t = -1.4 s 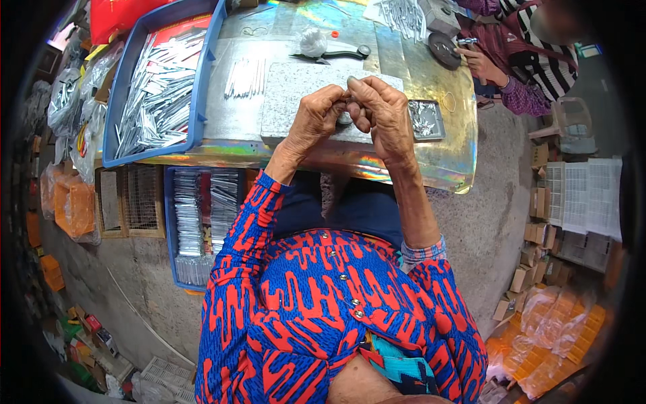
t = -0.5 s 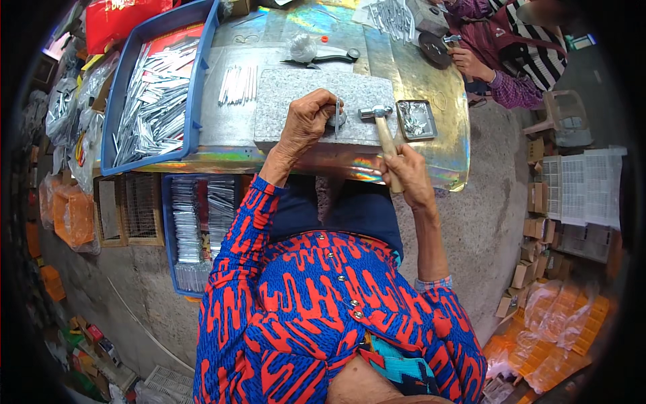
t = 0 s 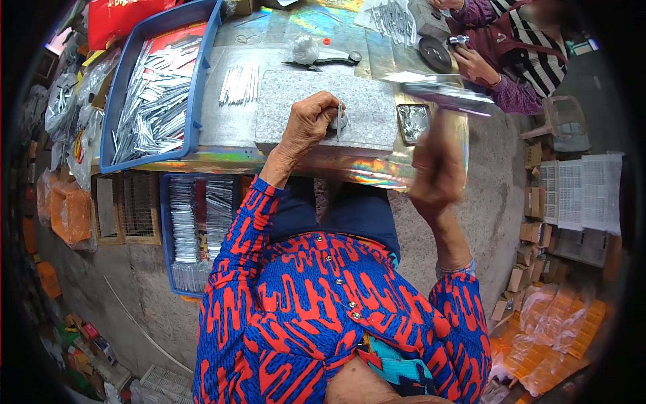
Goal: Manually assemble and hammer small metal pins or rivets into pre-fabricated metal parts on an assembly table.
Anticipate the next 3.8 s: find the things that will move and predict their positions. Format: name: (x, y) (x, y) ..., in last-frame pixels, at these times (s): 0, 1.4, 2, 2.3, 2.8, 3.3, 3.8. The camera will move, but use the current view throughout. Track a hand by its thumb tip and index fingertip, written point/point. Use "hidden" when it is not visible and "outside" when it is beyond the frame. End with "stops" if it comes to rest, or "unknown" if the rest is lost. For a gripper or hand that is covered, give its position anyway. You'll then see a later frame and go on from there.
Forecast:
ball-peen hammer with wooden handle: (440, 113) hidden hidden hidden (381, 140) stops
slim silver metal strip: (339, 118) (349, 102) (348, 119) (244, 71) hidden hidden hidden
left hand: (336, 109)/(338, 108) (341, 112)/(339, 120) (341, 144)/(338, 148) (247, 88)/(245, 92) (237, 84)/(236, 84) (171, 119)/(169, 114) (177, 132)/(173, 122)
right hand: (410, 147)/(425, 119) (351, 102)/(342, 96) (369, 95)/(345, 108) (374, 115)/(361, 111) (379, 139)/(370, 136) (410, 131)/(403, 126) (427, 137)/(421, 134)

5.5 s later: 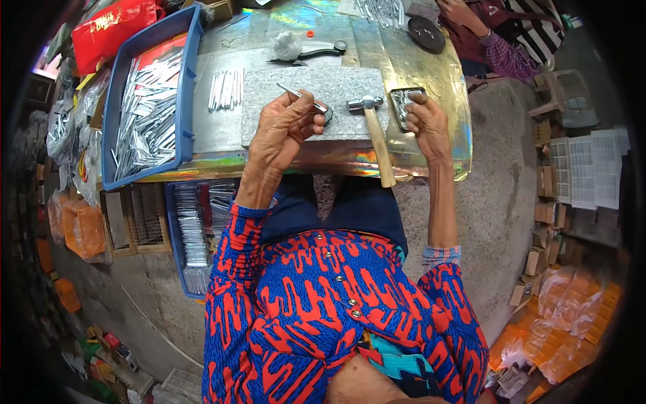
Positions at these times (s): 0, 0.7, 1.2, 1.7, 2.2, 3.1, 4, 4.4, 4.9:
slim silver metal strip: (301, 97) (316, 107) (317, 110) (304, 108) (301, 92) (308, 83) (323, 98) (325, 108) (327, 113)
left hand: (306, 93)/(309, 100) (318, 103)/(324, 107) unknown
right hand: (414, 105)/(412, 104) (345, 114)/(345, 114) (346, 117)/(347, 118) (344, 116)/(348, 120) (339, 114)/(332, 106) (365, 118)/(361, 108) (328, 85)/(324, 99) (327, 126)/(335, 120) (386, 146)/(386, 147)

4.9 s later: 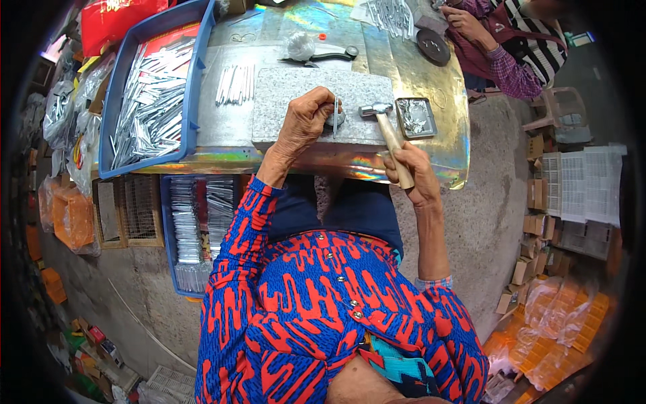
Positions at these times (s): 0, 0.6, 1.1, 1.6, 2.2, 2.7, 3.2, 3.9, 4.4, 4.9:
ball-peen hammer with wooden handle: (389, 136) (431, 102) (400, 108) (381, 137) hidden hidden (380, 138) stops
slim silver metal strip: (335, 116) (338, 116) (335, 115) (318, 89) (362, 101) (324, 91) hidden hidden hidden hidden
left hand: (334, 105)/(334, 105) (336, 103)/(335, 104) (336, 105)/(335, 105) (322, 91)/(324, 97) (353, 111)/(351, 120) (319, 107)/(320, 115) (236, 86)/(232, 85) (166, 109)/(169, 105) (173, 134)/(171, 124) (168, 136)/(164, 129)
right hand: (390, 152)/(390, 153) (422, 144)/(430, 117) (402, 136)/(404, 123) (386, 147)/(393, 157) (369, 97)/(352, 97) (382, 84)/(355, 86) (450, 177)/(433, 172) (478, 222)/(467, 227) (466, 234)/(453, 244) (434, 115)/(430, 111)

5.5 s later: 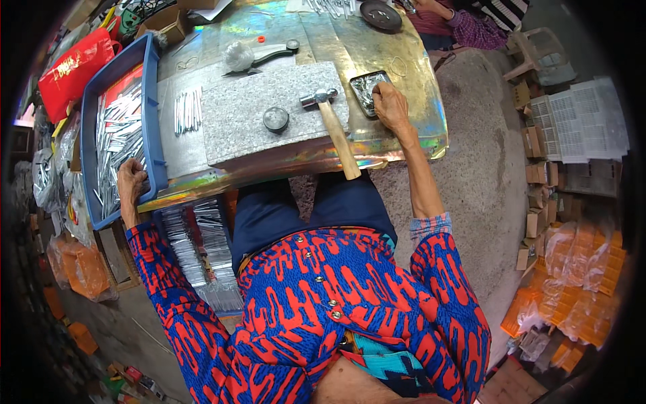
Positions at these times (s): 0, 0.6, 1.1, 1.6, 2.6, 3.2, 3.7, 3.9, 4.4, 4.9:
slim silver metal strip: hidden (138, 141) (252, 109) (252, 113) (284, 139) (284, 142) (288, 134) (273, 136) (253, 121) (249, 99)
left hand: (142, 176)/(139, 171) (139, 138)/(140, 137) (258, 107)/(261, 104) (262, 113)/(264, 111) (288, 149)/(296, 154) (285, 155)/(291, 162) (283, 154)/(287, 160) (276, 141)/(279, 134) (271, 119)/(271, 115) (263, 102)/(266, 100)
right hand: (378, 94)/(378, 92) (382, 87)/(383, 87) (355, 87)/(350, 83) (296, 104)/(292, 105) (301, 95)/(297, 100) (297, 105)/(295, 112) (301, 118)/(303, 121) (307, 115)/(307, 121) (293, 125)/(286, 124) (302, 127)/(295, 116)

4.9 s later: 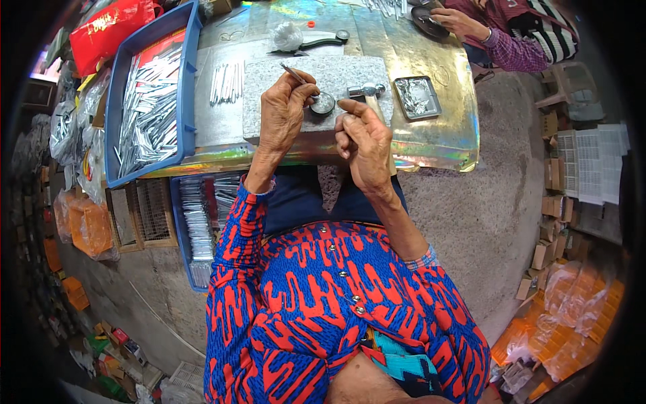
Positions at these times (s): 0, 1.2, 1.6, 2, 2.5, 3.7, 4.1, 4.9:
slim silver metal strip: (298, 79) (323, 81) (322, 88) (330, 99) (329, 105) (312, 79) (318, 77) (325, 97)
left hand: (312, 85)/(315, 83) (323, 88)/(323, 86) (325, 93)/(324, 91) (324, 92)/(326, 91) (324, 94)/(327, 93) (313, 82)/(318, 84) (313, 88)/(321, 93) (326, 108)/(325, 116)
right hand: (349, 116)/(342, 104) (356, 94)/(348, 87) (327, 71)/(322, 87) (335, 121)/(343, 112) (388, 135)/(385, 145) (395, 132)/(398, 142) (350, 90)/(344, 79) (350, 66)/(328, 74)

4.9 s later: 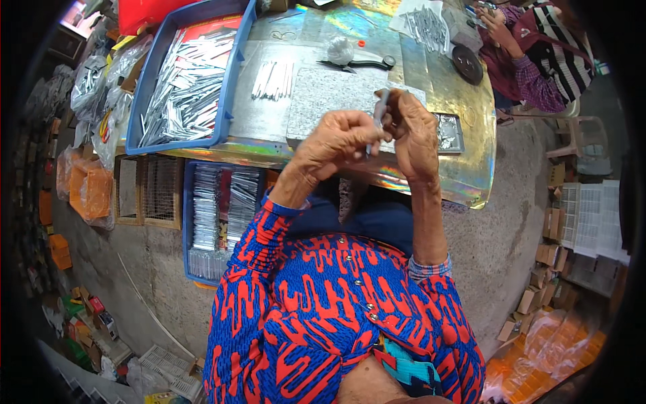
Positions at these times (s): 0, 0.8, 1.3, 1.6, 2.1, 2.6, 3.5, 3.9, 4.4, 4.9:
slim silver metal strip: hidden hidden hidden hidden hidden hidden (229, 101) (330, 108) (366, 113) (369, 122)
left hand: (378, 129)/(375, 136) (265, 80)/(263, 78) (204, 95)/(206, 91) (211, 96)/(211, 94) (201, 104)/(199, 104) (180, 114)/(180, 114) (231, 101)/(231, 98) (343, 115)/(341, 114) (376, 118)/(378, 119) (372, 121)/(378, 122)
right hand: (406, 96)/(384, 98) (453, 132)/(447, 126) (460, 137)/(456, 132) (463, 141)/(459, 136) (461, 145)/(458, 140) (455, 138)/(455, 134) (454, 134)/(456, 132) (454, 132)/(453, 133) (420, 129)/(417, 127) (399, 135)/(398, 135)

